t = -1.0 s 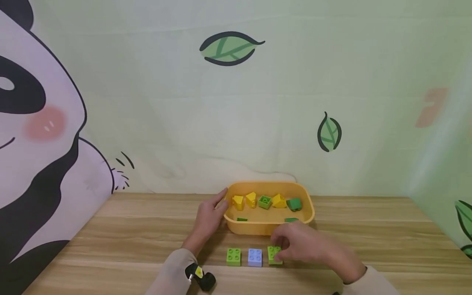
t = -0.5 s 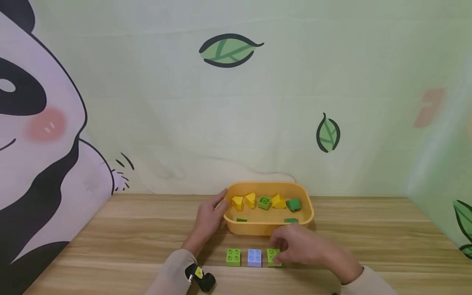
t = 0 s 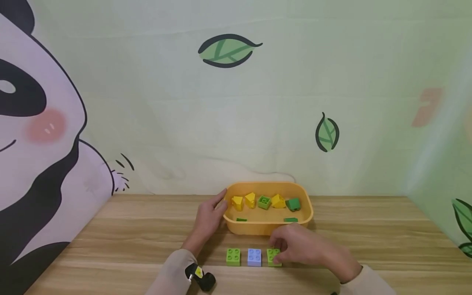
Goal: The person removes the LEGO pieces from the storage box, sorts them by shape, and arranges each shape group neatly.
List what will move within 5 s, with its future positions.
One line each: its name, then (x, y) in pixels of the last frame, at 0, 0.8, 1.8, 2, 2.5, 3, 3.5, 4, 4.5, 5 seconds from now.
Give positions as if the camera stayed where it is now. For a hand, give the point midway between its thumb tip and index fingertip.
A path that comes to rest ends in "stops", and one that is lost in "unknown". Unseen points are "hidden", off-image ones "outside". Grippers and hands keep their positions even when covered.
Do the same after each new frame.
light green square LEGO brick: (264, 202) (264, 202) (264, 202) (264, 202) (264, 202) (263, 202) (263, 203) (268, 198) (273, 200) (279, 198)
right hand: (266, 249) (266, 249) (264, 202) (262, 197) (257, 193) (256, 197) (256, 199) (259, 195) (264, 198) (270, 196)

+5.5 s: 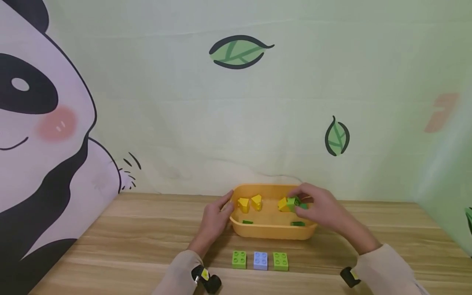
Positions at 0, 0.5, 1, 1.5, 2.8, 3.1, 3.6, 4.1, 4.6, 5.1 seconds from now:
light green square LEGO brick: (294, 204) (300, 211) (302, 226) (307, 241) (303, 257) (302, 259) stops
right hand: (285, 199) (290, 207) (293, 221) (296, 234) (297, 250) (296, 252) (297, 253) (295, 244) (274, 220) (257, 208)

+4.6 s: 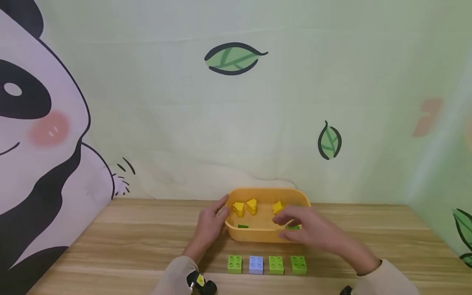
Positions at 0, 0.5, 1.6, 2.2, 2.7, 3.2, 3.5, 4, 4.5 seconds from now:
light green square LEGO brick: (243, 226) (243, 226) (243, 226) (240, 224) (241, 223) (245, 220) (250, 214) (259, 210) (273, 214)
right hand: (269, 224) (253, 212) (237, 216) (235, 219) (236, 216) (239, 211) (244, 206) (254, 203) (266, 206)

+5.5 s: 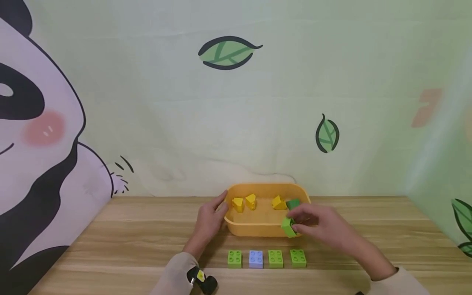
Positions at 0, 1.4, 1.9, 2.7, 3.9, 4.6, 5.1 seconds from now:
light green square LEGO brick: (290, 227) (316, 248) (317, 252) (318, 255) stops
right hand: (282, 217) (305, 236) (307, 238) (302, 238) (308, 249) (309, 246) (303, 223)

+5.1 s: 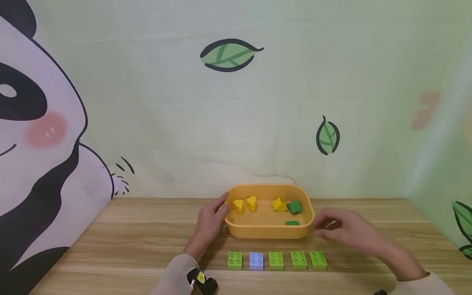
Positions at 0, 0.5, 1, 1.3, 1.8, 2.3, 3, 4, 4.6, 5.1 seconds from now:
dark green LEGO brick: (292, 223) (292, 223) (292, 223) (292, 223) (290, 222) (288, 220) (287, 219) (272, 212) (259, 223) (252, 241)
right hand: (304, 225) (293, 211) (288, 215) (286, 215) (283, 217) (280, 215) (277, 217) (265, 209) (252, 219) (246, 235)

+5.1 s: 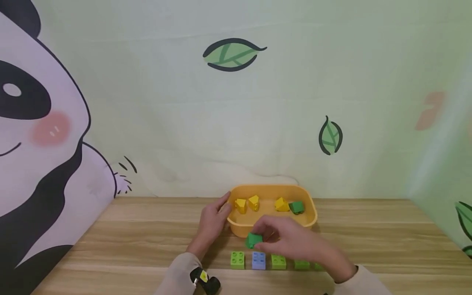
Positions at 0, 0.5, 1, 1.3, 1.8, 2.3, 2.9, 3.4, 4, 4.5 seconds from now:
dark green LEGO brick: (254, 241) (243, 270) (241, 283) (240, 287) (238, 288) (237, 288) (238, 288) (240, 285) stops
right hand: (249, 234) (239, 259) (237, 272) (236, 273) (234, 274) (232, 274) stops

